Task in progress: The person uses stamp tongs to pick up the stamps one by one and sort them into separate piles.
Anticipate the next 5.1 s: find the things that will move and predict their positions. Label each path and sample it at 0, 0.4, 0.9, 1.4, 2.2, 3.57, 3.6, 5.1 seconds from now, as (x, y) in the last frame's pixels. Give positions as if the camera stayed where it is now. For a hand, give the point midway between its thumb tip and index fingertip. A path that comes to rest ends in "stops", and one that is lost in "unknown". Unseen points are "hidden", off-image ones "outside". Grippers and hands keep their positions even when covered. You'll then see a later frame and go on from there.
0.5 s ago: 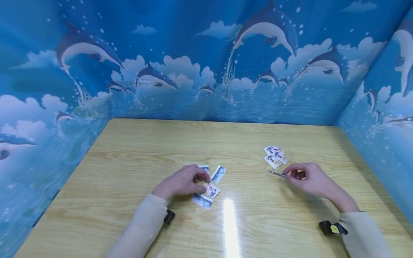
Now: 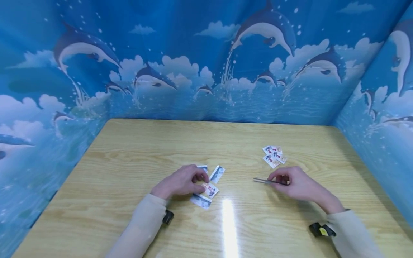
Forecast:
metal stamp tongs: (270, 181) (260, 187) (248, 191) (240, 192) (232, 190) (247, 188) (248, 188) (277, 175)
white stamp with colorful figure: (210, 190) (209, 190) (210, 190) (210, 190) (211, 189) (226, 185) (227, 185) (256, 165)
long blue and white stamp: (201, 201) (201, 201) (201, 201) (201, 201) (201, 201) (201, 201) (201, 201) (204, 192)
right hand: (270, 184) (261, 190) (249, 194) (241, 194) (232, 193) (247, 192) (248, 191) (279, 176)

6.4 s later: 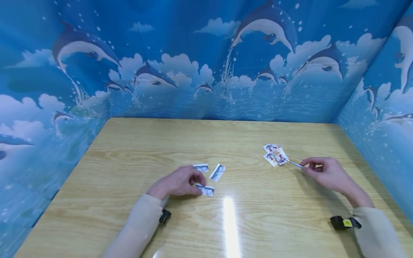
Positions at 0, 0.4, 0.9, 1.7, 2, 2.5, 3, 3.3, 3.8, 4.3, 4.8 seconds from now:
metal stamp tongs: (300, 166) (304, 167) (299, 167) (274, 175) (264, 180) (252, 185) (241, 189) (235, 190) (229, 191) stops
right hand: (302, 168) (304, 168) (300, 169) (274, 178) (264, 183) (253, 189) (241, 193) (235, 194) (229, 194) stops

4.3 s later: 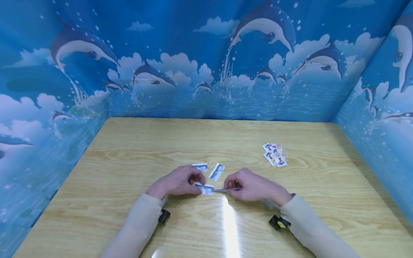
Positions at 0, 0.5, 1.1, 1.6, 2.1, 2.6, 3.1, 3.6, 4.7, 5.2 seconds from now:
metal stamp tongs: (225, 190) (228, 190) (231, 187) (245, 172) (244, 156) (234, 145) (228, 143) (227, 143) (239, 162) (238, 169)
long blue and white stamp: (205, 189) (206, 189) (208, 188) (221, 171) (222, 152) (214, 142) (209, 140) stops
left hand: (202, 190) (202, 190) (203, 189) (204, 185) (212, 176) stops
right hand: (226, 194) (228, 193) (232, 190) (247, 174) (245, 158) (235, 147) (228, 144) (227, 144) (238, 164) (238, 172)

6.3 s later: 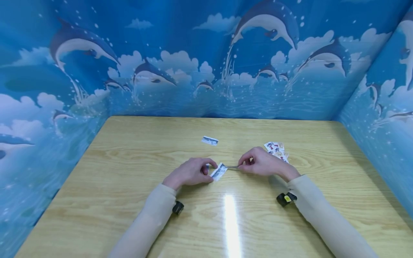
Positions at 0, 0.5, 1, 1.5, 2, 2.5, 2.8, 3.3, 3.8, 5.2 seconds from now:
metal stamp tongs: (238, 167) (242, 163) (242, 156) (240, 150) (237, 145) (236, 143) (236, 143) (236, 143) (238, 146) (221, 163)
long blue and white stamp: (219, 172) (223, 167) (222, 159) (220, 150) (218, 146) stops
left hand: (214, 175) (211, 172) (196, 167) (193, 168) stops
right hand: (238, 170) (243, 164) (244, 159) (241, 152) (239, 147) (236, 144) (237, 144) (237, 144) (238, 148) (221, 165)

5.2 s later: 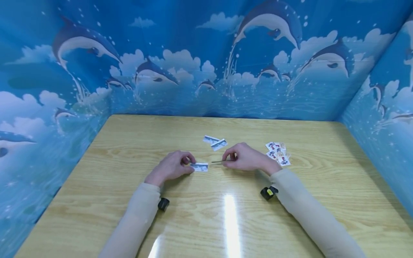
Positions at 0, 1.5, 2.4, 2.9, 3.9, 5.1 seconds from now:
metal stamp tongs: (223, 163) hidden (217, 163) (222, 158) (227, 145) (239, 154)
long blue and white stamp: (200, 167) hidden (200, 167) (204, 161) (211, 145) (210, 147)

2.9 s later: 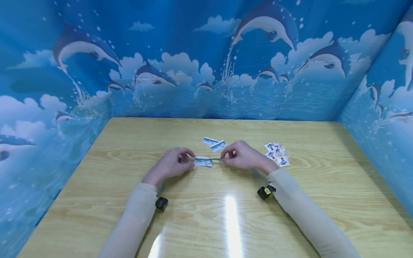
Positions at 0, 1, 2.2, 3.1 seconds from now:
metal stamp tongs: (221, 159) (225, 145) (238, 155) (254, 182)
long blue and white stamp: (203, 162) (209, 146) stops
left hand: (194, 162) (191, 149) (190, 161) (196, 169)
right hand: (221, 161) (226, 148) (239, 159) (249, 178)

